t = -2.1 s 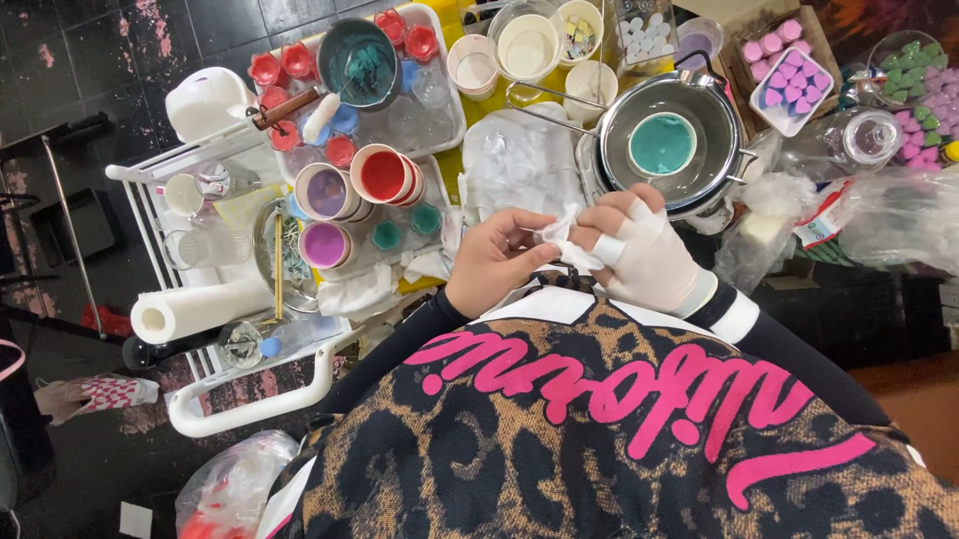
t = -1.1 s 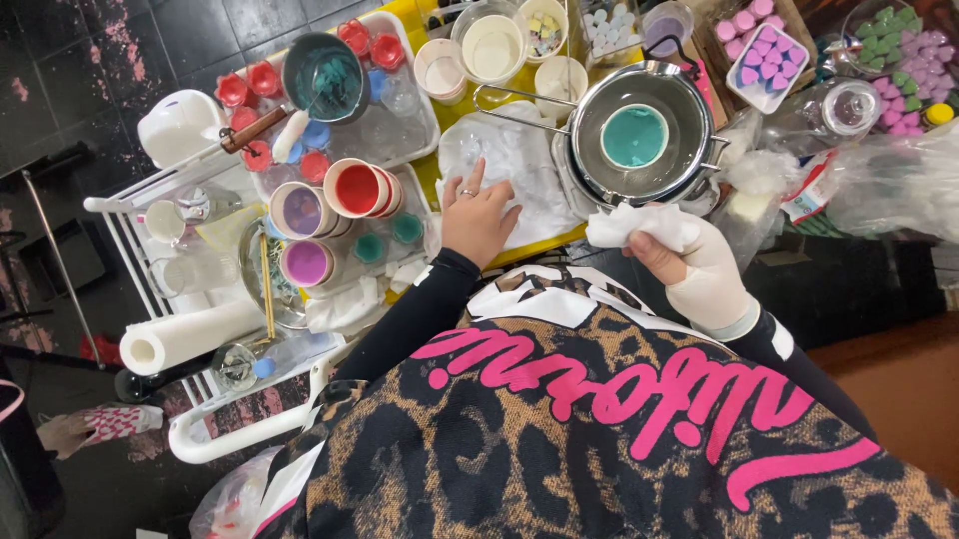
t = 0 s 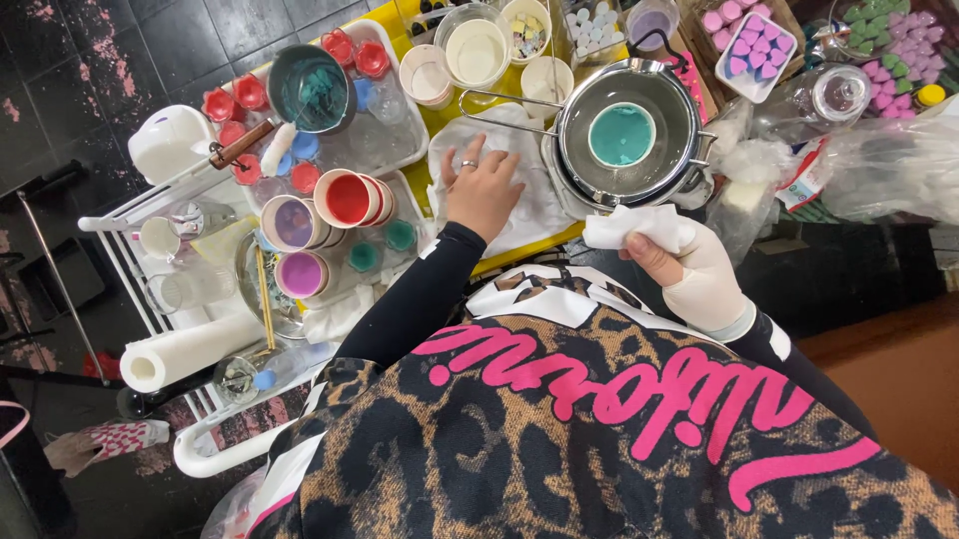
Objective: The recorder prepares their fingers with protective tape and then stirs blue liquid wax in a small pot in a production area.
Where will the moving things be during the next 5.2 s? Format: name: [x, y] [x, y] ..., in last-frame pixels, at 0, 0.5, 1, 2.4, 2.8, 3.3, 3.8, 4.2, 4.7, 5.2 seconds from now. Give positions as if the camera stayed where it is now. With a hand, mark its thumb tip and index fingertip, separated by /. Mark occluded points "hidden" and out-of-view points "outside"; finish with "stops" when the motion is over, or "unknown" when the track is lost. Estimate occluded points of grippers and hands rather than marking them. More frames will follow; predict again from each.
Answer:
white paper tissue: [635, 228] [632, 222] [628, 221] [570, 205] [543, 250] [558, 237] [540, 241] [556, 234] [535, 237] [591, 187]
small clear cup: hidden hidden hidden [497, 237] [506, 257] [514, 251] [514, 245] [517, 247] [511, 235] [499, 233]
left hand: [517, 188]/[516, 159] [509, 213]/[504, 190] [528, 220]/[516, 190] [510, 257]/[501, 211] [519, 281]/[509, 189] [525, 273]/[506, 194] [525, 269]/[503, 196] [528, 268]/[518, 213] [524, 258]/[484, 200] [522, 265]/[486, 203]
right hand: [631, 242]/[612, 234] [631, 237]/[617, 233] [623, 238]/[605, 225] [562, 227]/[551, 217] [559, 266]/[527, 255] [576, 247]/[549, 231] [548, 269]/[517, 245] [568, 245]/[540, 231] [549, 256]/[521, 236] [582, 221]/[565, 204]

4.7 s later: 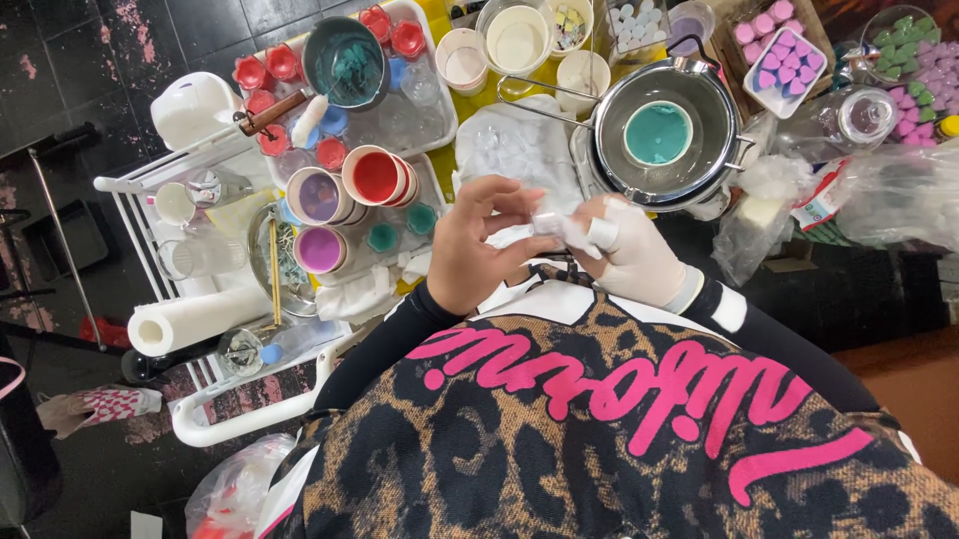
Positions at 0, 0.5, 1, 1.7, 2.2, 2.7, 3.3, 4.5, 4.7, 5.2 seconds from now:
white paper tissue: [562, 229] [621, 183] [566, 228] [658, 224] [661, 227] [635, 221] [544, 215] [597, 206] [581, 226] [584, 230]
small clear cup: [539, 225] [526, 222] [524, 239] [530, 211] hidden hidden hidden hidden hidden hidden
small clear cup: hidden hidden hidden hidden hidden [500, 201] [521, 236] [536, 217] [543, 228] [554, 227]
left hand: [550, 249]/[516, 187] [547, 256]/[516, 191] [548, 263]/[487, 142] [543, 228]/[547, 209] [541, 212]/[536, 209] [519, 229]/[513, 231] [535, 251]/[530, 246] [538, 234]/[540, 193] [554, 242]/[540, 203] [562, 253]/[562, 209]
right hand: [574, 249]/[549, 227] [609, 217]/[593, 198] [581, 253]/[553, 230] [665, 244]/[657, 229] [667, 245]/[659, 229] [644, 240]/[636, 225] [553, 242]/[522, 226] [572, 228]/[566, 205] [582, 243]/[574, 223] [573, 258]/[576, 245]

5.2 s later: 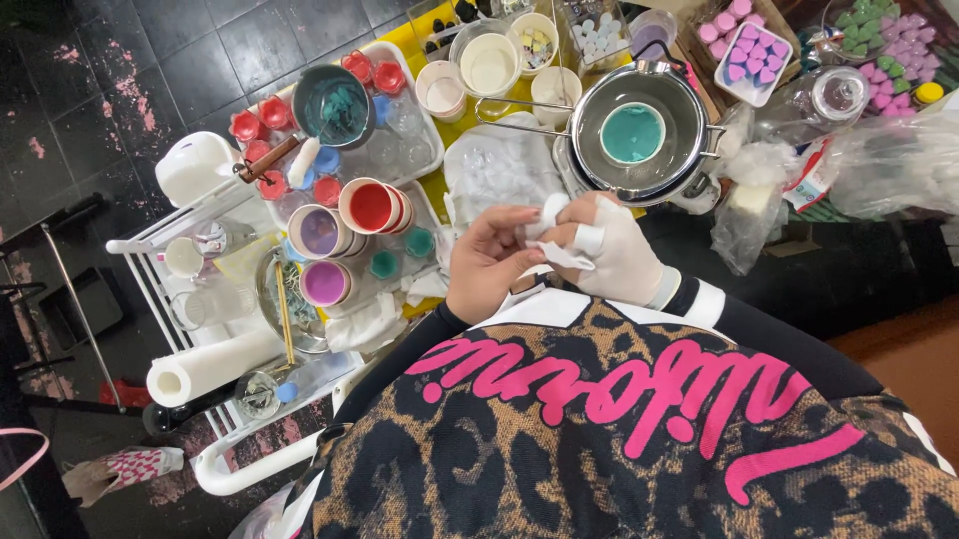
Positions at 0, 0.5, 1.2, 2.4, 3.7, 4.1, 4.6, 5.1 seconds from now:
white paper tissue: [556, 235] [545, 222] [573, 208] [571, 232] [529, 231] [510, 248] [541, 241] [518, 235]
small clear cup: [527, 235] [513, 230] [505, 224] [482, 236] hidden hidden hidden hidden
small clear cup: hidden hidden hidden hidden [479, 255] [488, 260] [505, 251] [496, 249]
left hand: [539, 259]/[532, 217] [525, 248]/[514, 212] [526, 247]/[504, 218] [500, 249]/[487, 218] [488, 261]/[479, 254] [516, 275]/[476, 254] [517, 275]/[468, 205] [507, 262]/[460, 217]
right hand: [549, 263]/[550, 250] [542, 257]/[538, 234] [580, 219]/[553, 212] [567, 252]/[553, 247] [531, 252]/[508, 246] [527, 254]/[506, 262] [548, 241]/[546, 225] [524, 265]/[510, 246]

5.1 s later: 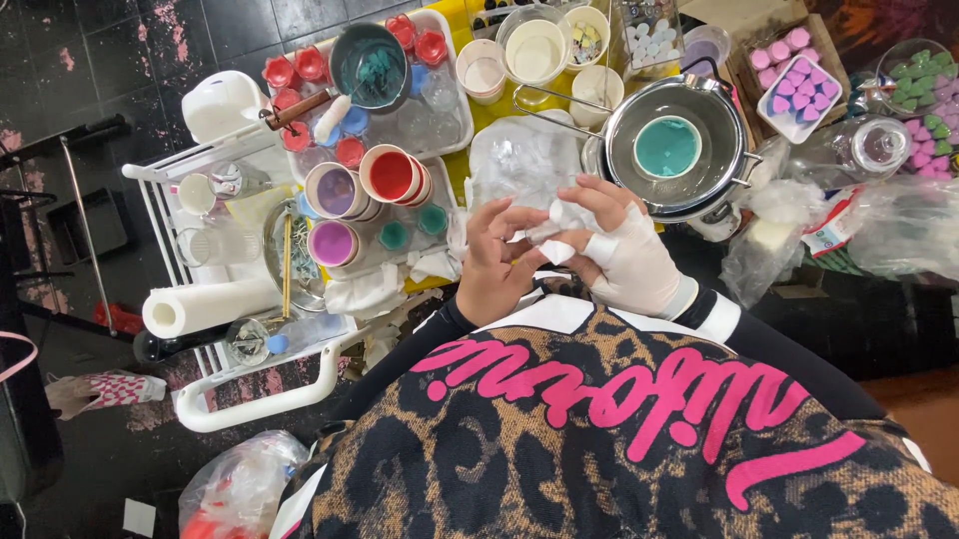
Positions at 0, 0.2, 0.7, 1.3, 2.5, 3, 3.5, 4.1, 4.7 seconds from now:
white paper tissue: [563, 229] [560, 226] [550, 241] [541, 240] [589, 181] [566, 186] [453, 216] [448, 190] [443, 168]
small clear cup: [538, 240] [541, 240] [529, 233] [527, 239] [473, 195] hidden hidden hidden hidden
left hand: [545, 254]/[508, 202] [547, 255]/[513, 214] [537, 252]/[496, 199] [529, 253]/[533, 243] [507, 212]/[496, 209] [506, 213]/[500, 206] [476, 236]/[457, 220] [471, 158]/[455, 137] [487, 174]/[460, 158]
right hand: [564, 260]/[554, 239] [564, 255]/[550, 242] [562, 252]/[541, 232] [559, 243]/[530, 233] [611, 192]/[601, 177] [585, 198]/[590, 175] [496, 222]/[485, 192] [586, 252]/[566, 223] [613, 254]/[592, 227]

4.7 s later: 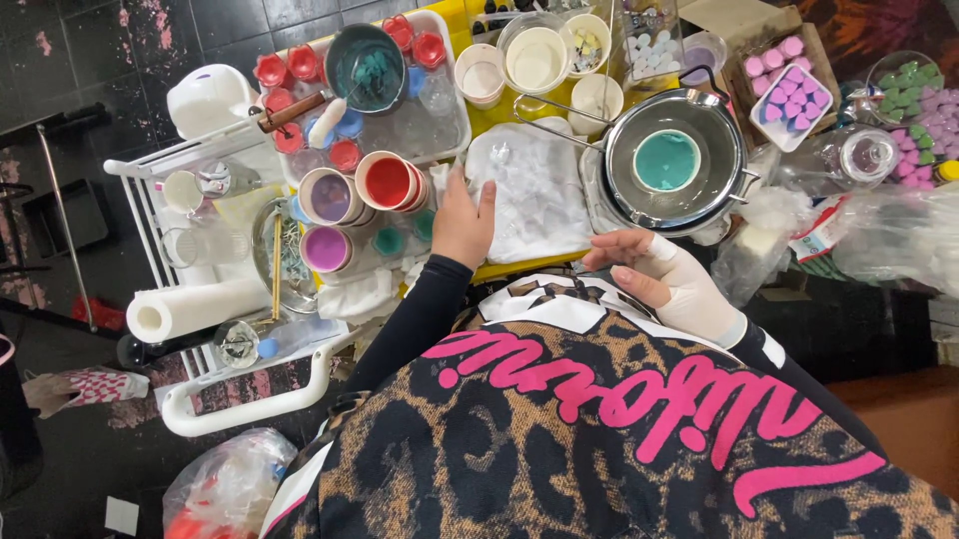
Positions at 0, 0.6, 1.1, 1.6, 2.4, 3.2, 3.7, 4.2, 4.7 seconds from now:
white paper tissue: [447, 180] [462, 182] [477, 185] [477, 185] [477, 185] [477, 185] [477, 185] [477, 185] hidden
small saucepan with wooden handle: [366, 69] [366, 69] [366, 69] [366, 69] [366, 69] [411, 75] [415, 70] [409, 52] [518, 170]
white-handled metal spatula: [327, 121] [327, 121] [327, 121] [327, 121] [368, 124] [455, 31] [469, 87] [481, 83] [638, 170]
left hand: [490, 185]/[462, 167] [502, 194]/[469, 171] [513, 233]/[496, 205] [481, 268]/[474, 249] [472, 277]/[466, 257] [348, 120]/[337, 93] [368, 110]/[367, 95] [358, 115]/[353, 94] [450, 226]/[442, 205]
right hand: [618, 274]/[596, 245] [696, 246]/[680, 238] [610, 284]/[609, 285] [600, 38]/[612, 23] [407, 124]/[383, 105] [449, 54]/[461, 41] [470, 106]/[480, 96] [494, 111]/[500, 88] [632, 172]/[651, 167]

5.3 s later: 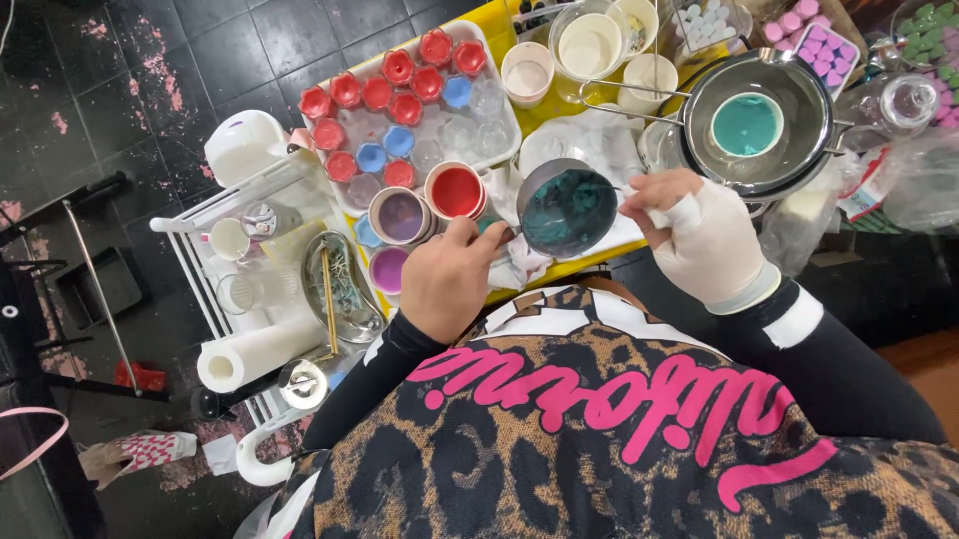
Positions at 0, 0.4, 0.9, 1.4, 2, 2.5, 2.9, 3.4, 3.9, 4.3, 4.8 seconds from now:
small saucepan with wooden handle: [566, 208] [559, 217] [568, 209] [585, 203] [578, 208] [581, 209] [565, 199] [554, 195] [551, 210] [542, 198] [563, 201]
white-handled metal spatula: [652, 201] [680, 227] [694, 232] [714, 194] [737, 204] [746, 211] [808, 194] [709, 217] [738, 228] [800, 204] [717, 199]
left hand: [492, 251]/[503, 227] [488, 255]/[494, 230] [490, 251]/[496, 227] [515, 257]/[520, 230] [509, 266]/[514, 235] [511, 264]/[517, 235] [499, 257]/[498, 230] [485, 258]/[491, 233] [478, 269]/[487, 245] [473, 266]/[480, 239] [493, 264]/[499, 239]
right hand: [629, 208]/[640, 201] [666, 248]/[673, 244] [688, 249]/[729, 247] [716, 174]/[752, 174] [733, 192]/[768, 201] [745, 194]/[781, 216] [805, 174]/[859, 182] [709, 235]/[750, 227] [743, 242]/[785, 234] [814, 196]/[834, 198] [744, 183]/[756, 182]

